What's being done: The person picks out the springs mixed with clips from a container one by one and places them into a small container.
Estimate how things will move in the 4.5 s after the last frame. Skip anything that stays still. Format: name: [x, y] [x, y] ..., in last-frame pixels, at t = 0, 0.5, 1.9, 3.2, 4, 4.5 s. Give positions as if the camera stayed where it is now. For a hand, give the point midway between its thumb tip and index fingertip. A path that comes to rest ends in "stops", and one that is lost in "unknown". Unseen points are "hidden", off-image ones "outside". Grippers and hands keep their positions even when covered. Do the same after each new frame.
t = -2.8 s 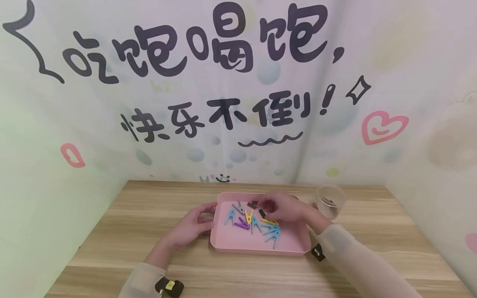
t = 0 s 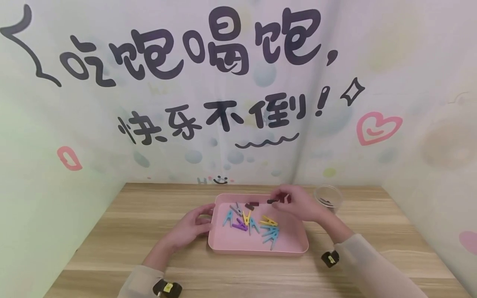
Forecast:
short black spring: [272, 201] [282, 197] [325, 185] hidden hidden hidden
right hand: [271, 204] [281, 199] [323, 188] [323, 181] [290, 182] [274, 187]

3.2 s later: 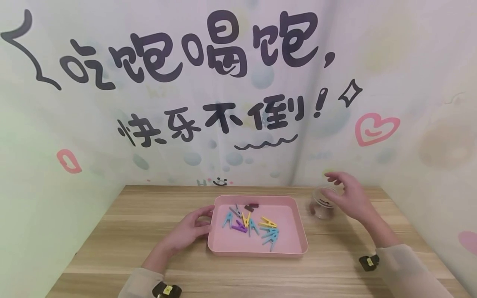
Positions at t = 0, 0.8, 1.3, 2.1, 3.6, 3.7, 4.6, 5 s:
right hand: [321, 182] [289, 184] [273, 189] [251, 203] [245, 210] [246, 210] stops

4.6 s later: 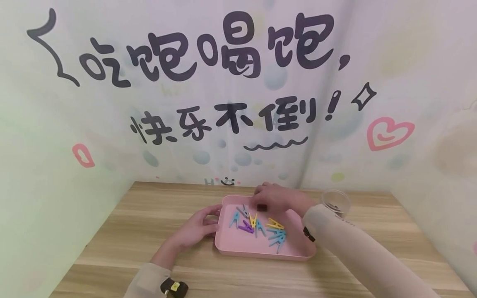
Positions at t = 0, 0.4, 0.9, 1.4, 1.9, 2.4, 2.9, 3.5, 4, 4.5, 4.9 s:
short brown spring: hidden hidden [260, 205] [268, 199] [275, 197] [287, 198] [304, 196] [327, 192] [338, 191] hidden hidden
right hand: [255, 210] [257, 211] [259, 208] [267, 199] [274, 199] [285, 200] [303, 199] [326, 194] [336, 192] [336, 188] [328, 187]

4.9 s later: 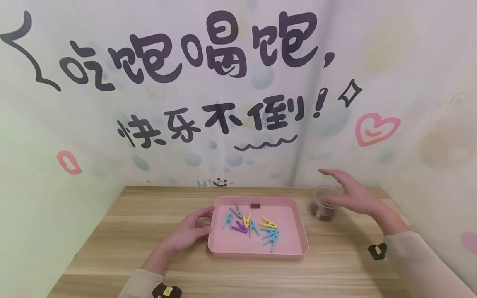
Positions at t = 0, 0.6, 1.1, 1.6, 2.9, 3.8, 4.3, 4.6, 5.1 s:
short dark red-brown spring: [255, 206] [255, 206] [255, 206] [255, 206] [254, 206] [257, 204] [258, 203] [260, 202] [266, 202]
right hand: [319, 184] [292, 186] [274, 191] [263, 199] [247, 209] [252, 207] [256, 204] [259, 203] [265, 204]

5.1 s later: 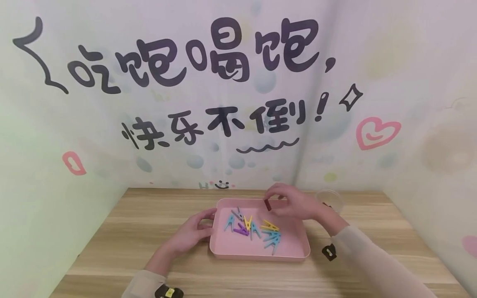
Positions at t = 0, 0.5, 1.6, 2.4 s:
short dark red-brown spring: [268, 204] [274, 208] [324, 196] [332, 194]
right hand: [266, 206] [273, 210] [321, 199] [329, 196]

